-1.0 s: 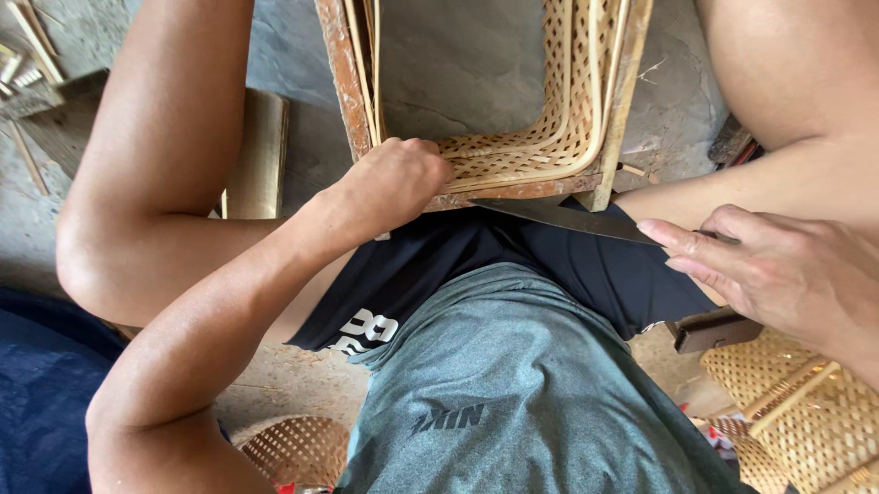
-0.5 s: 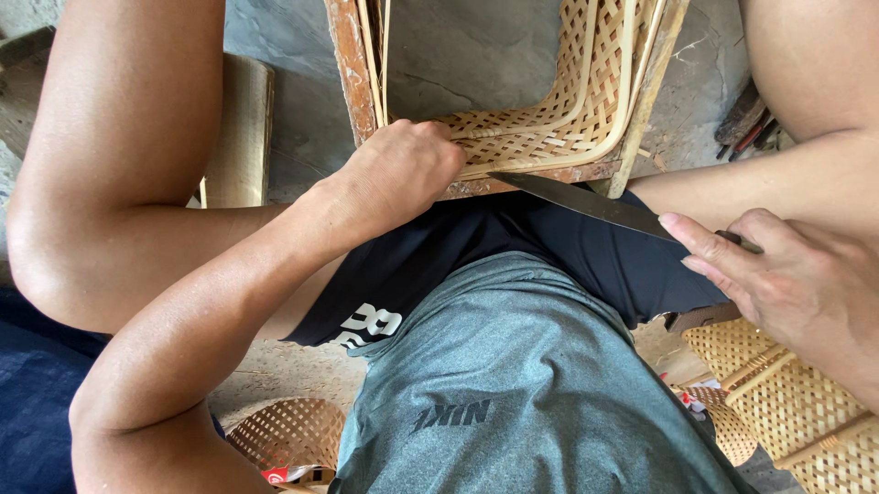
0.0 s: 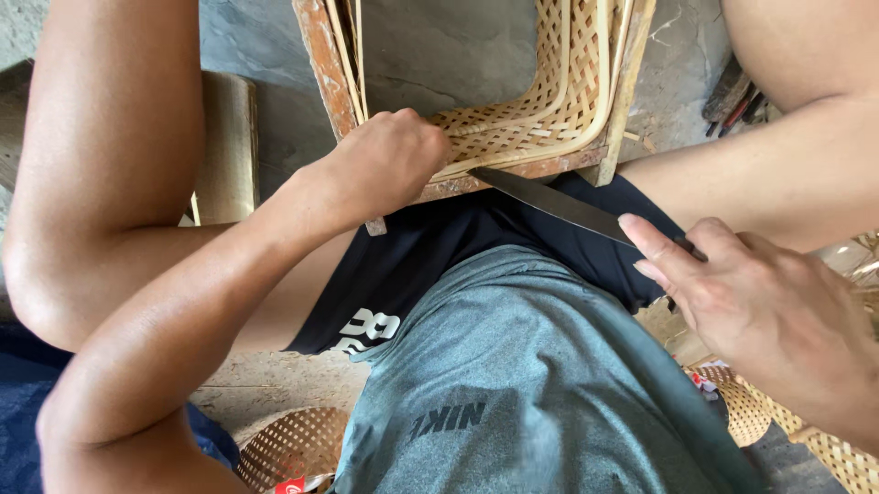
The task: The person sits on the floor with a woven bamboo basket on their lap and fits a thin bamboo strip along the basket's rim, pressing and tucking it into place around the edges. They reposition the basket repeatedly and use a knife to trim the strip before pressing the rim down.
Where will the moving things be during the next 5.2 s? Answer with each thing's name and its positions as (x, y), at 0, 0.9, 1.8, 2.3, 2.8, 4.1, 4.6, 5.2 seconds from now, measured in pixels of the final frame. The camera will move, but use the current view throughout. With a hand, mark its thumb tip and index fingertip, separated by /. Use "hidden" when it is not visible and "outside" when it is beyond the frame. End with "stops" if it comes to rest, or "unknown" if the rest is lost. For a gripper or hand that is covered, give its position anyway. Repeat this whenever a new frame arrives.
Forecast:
large dark-bladed knife: (584, 215) (556, 243) (556, 243) (683, 60) outside hidden outside outside
woven bamboo basket in a wooden frame: (467, 66) (444, 114) (430, 117) (432, 74) outside outside outside outside
thin bamboo rim strip: (522, 156) (496, 177) (479, 180) (475, 169) (454, 154) (542, 129) (485, 151) (467, 156)
left hand: (422, 156)/(417, 159) (402, 162)/(418, 171) (415, 201)/(402, 184) (413, 193)/(403, 172) (402, 169)/(393, 154) outside outside outside
right hand: (658, 292)/(633, 223) (604, 317)/(593, 260) (590, 313)/(576, 262) unknown

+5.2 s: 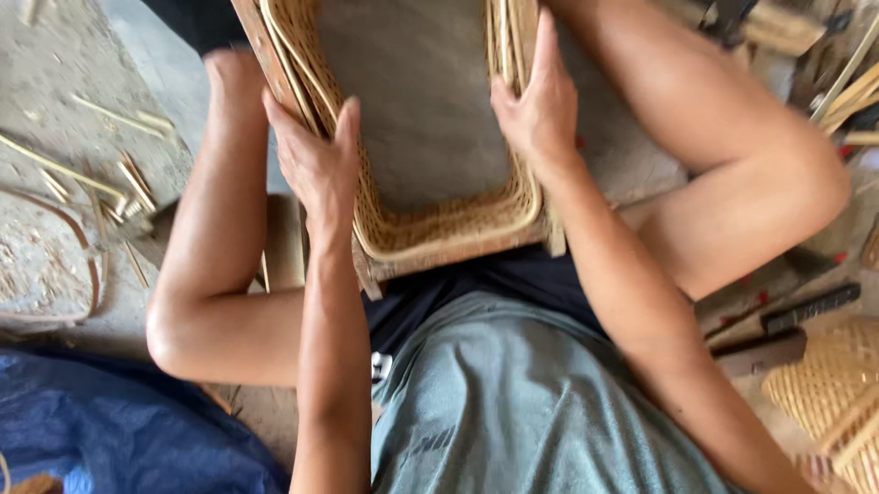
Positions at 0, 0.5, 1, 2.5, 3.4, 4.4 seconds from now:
woven bamboo basket in a wooden frame: (415, 107) (440, 121) (441, 115) (418, 86) (429, 77) (413, 118)
thin bamboo rim strip: (453, 240) (445, 242) (449, 243) (453, 241) (483, 223) (473, 244)
left hand: (346, 104)/(257, 87) (348, 90)/(287, 85) (347, 105)/(285, 89) (342, 110)/(297, 100) (517, 27)/(534, 64) (447, 232)/(443, 228)
right hand: (489, 70)/outside (459, 254)/(464, 237) (458, 256)/(461, 245) (460, 264)/(450, 232) outside (694, 41)/(702, 58)

